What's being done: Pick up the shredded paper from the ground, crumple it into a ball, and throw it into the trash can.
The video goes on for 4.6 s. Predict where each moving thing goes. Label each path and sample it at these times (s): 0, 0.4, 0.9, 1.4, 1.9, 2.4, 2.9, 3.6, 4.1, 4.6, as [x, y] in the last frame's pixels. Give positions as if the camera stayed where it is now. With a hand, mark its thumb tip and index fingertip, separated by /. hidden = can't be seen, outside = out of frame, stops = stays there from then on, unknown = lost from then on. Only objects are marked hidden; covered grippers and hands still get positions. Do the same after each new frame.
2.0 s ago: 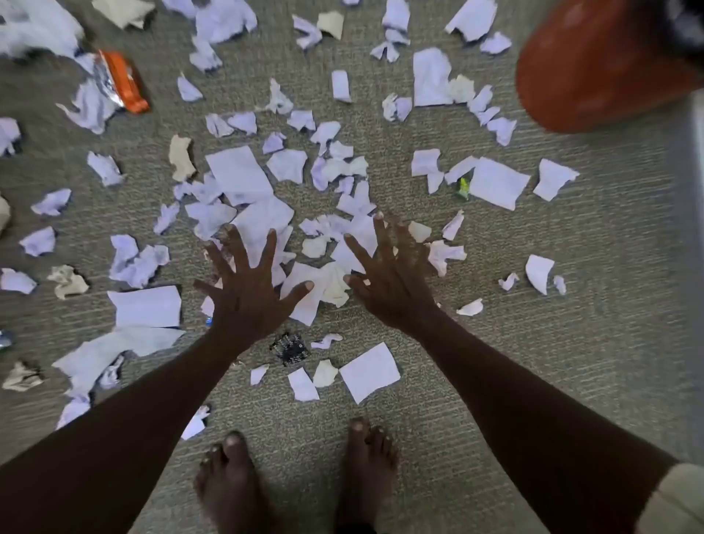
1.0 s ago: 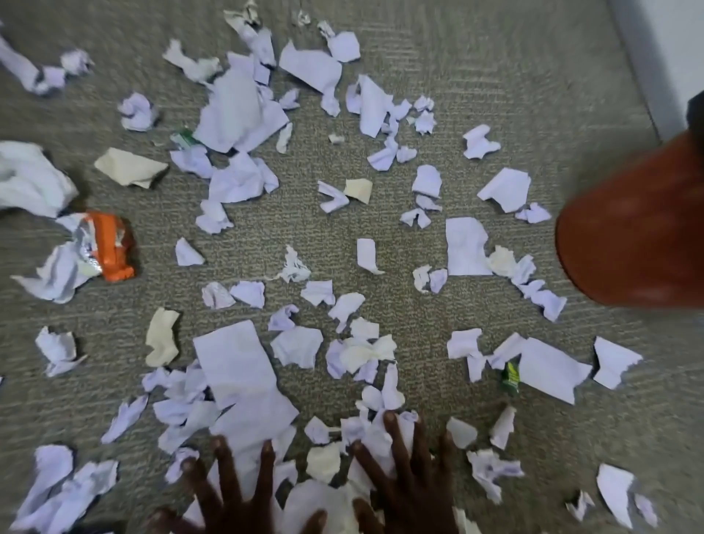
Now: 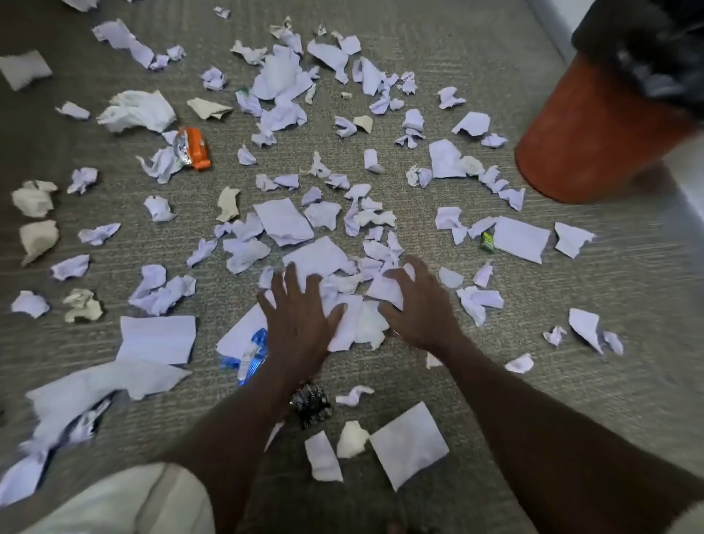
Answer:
bunch of white paper scraps: [350, 306] [334, 304] [346, 287] [372, 262] [422, 163] [462, 71] [553, 38] outside outside hidden
left hand: [341, 306]/[313, 283] [332, 307]/[303, 273] [319, 291]/[303, 281] [301, 277]/[300, 269] [402, 150]/[406, 163] [448, 75]/[451, 79] outside [435, 78]/[437, 112] [419, 126]/[417, 159] [441, 259]/[420, 260]
right hand: [378, 304]/[388, 274] [334, 348]/[350, 275] [378, 305]/[375, 292] [416, 270]/[420, 260] [445, 159]/[442, 146] [454, 49]/[425, 77] [488, 65]/[490, 59] outside outside outside/[697, 63]

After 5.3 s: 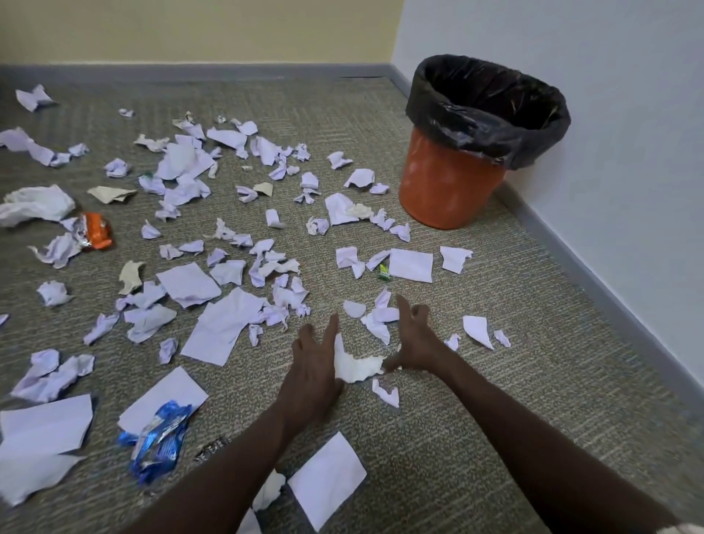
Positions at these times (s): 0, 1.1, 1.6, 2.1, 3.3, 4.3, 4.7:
bunch of white and cream paper scraps: [359, 361] [368, 307] [386, 290] [436, 204] hidden hidden hidden
paper scraps with blue wrapper: [303, 481] [303, 481] [303, 481] [303, 481] [303, 481] [303, 481] [292, 470]
left hand: [342, 379]/[331, 313] [354, 315]/[361, 308] [418, 304]/[413, 316] [358, 231]/[373, 255] [318, 253]/[336, 276] [291, 477]/[294, 407] [281, 455]/[277, 435]
right hand: [380, 372]/[398, 295] [363, 323]/[353, 309] unknown

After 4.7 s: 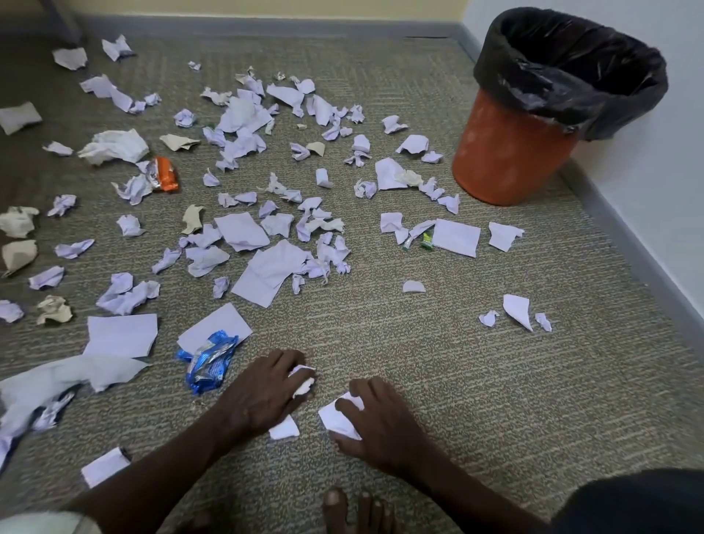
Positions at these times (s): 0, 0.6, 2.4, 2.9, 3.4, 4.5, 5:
paper scraps with blue wrapper: [321, 405] [281, 390] [345, 267] [381, 244] [429, 222] hidden hidden
left hand: [312, 392]/[309, 376] [275, 288]/[280, 327] [341, 267]/[350, 258] [363, 228]/[378, 229] [410, 193]/[434, 230] [356, 197]/[383, 212] [348, 234]/[357, 236]
right hand: [329, 431]/[340, 406] [287, 389]/[296, 374] [349, 258]/[337, 259] unknown

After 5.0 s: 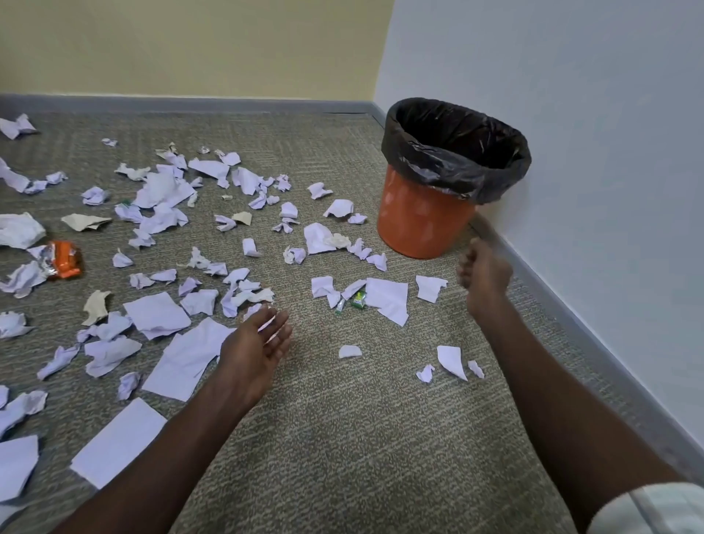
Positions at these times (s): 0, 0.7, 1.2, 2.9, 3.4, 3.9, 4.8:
bunch of large and small white paper scraps: [189, 358] [209, 342] [198, 344] [304, 333] [404, 210] [465, 144] hidden
left hand: [271, 310]/[280, 310] [212, 349]/[196, 336] [247, 369]/[211, 321] [287, 301]/[300, 294] [288, 247]/[317, 253] [261, 240]/[293, 251] [260, 368]/[211, 308]
right hand: [470, 246]/[463, 257] [413, 374]/[421, 371] [328, 366]/[335, 339] unknown

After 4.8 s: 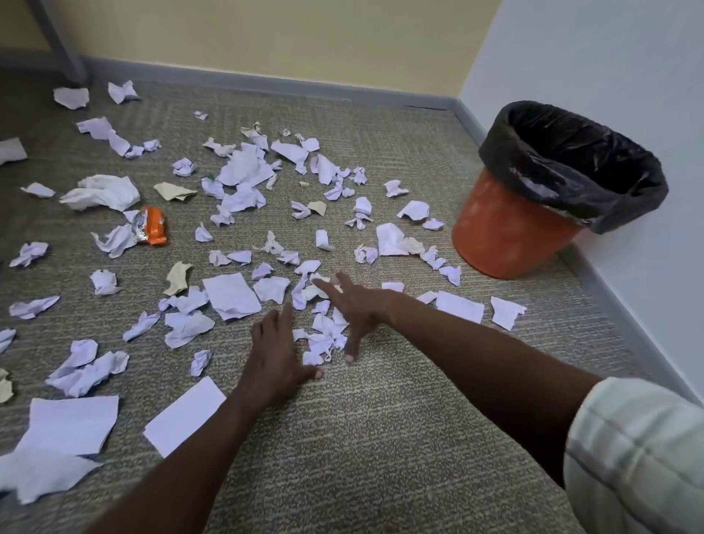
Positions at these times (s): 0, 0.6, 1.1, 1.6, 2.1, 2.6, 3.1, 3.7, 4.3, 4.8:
bunch of small white paper scraps: [323, 330] [312, 319] [323, 296] [368, 290] [471, 195] [610, 107] hidden hidden hidden hidden
bunch of white paper sheets and tissue: [59, 446] [59, 446] [59, 446] [59, 446] [59, 446] [59, 446] [59, 446] [59, 446] [59, 446] [35, 468]
left hand: [325, 371]/[284, 300] [305, 330]/[308, 317] [321, 318]/[324, 304] [373, 322]/[381, 272] [445, 271]/[455, 220] [406, 255]/[407, 227] [378, 267]/[369, 245] [268, 331]/[269, 313] [69, 440]/[57, 416] [42, 464]/outside
right hand: [350, 360]/[316, 278] [313, 328]/[321, 318] [319, 320]/[324, 285] [362, 260]/[355, 277] [462, 169]/[461, 185] [639, 76]/[571, 109] [617, 84]/[606, 126] [319, 298]/[323, 288] [253, 350]/[247, 352] [179, 458]/[152, 396]

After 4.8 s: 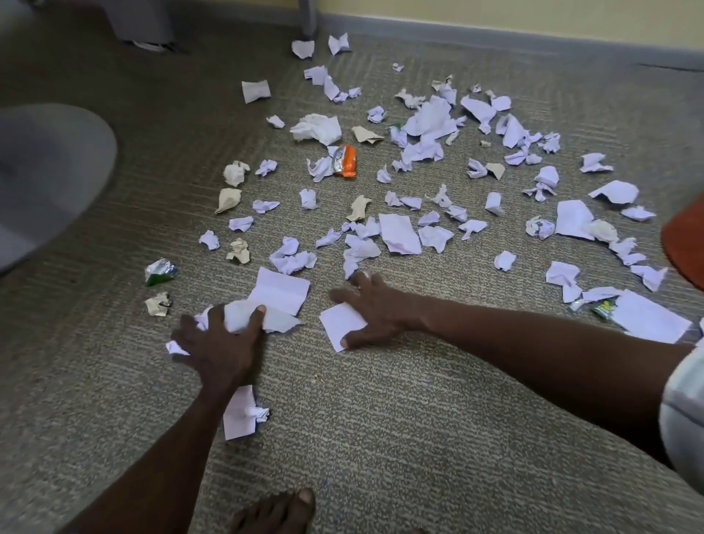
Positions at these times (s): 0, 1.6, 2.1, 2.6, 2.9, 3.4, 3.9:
bunch of white paper sheets and tissue: [255, 312] [353, 279] [394, 241] [454, 220] [515, 208] [690, 176] outside
left hand: [261, 310]/[227, 314] [344, 290]/[351, 286] [384, 240]/[402, 253] [448, 187]/[465, 221] [489, 147]/[501, 190] [663, 78]/[688, 148] [672, 66]/[682, 149]
right hand: [343, 343]/[330, 292] [370, 294]/[364, 273] [385, 238]/[378, 252] [450, 221]/[436, 232] [516, 205]/[512, 218] unknown

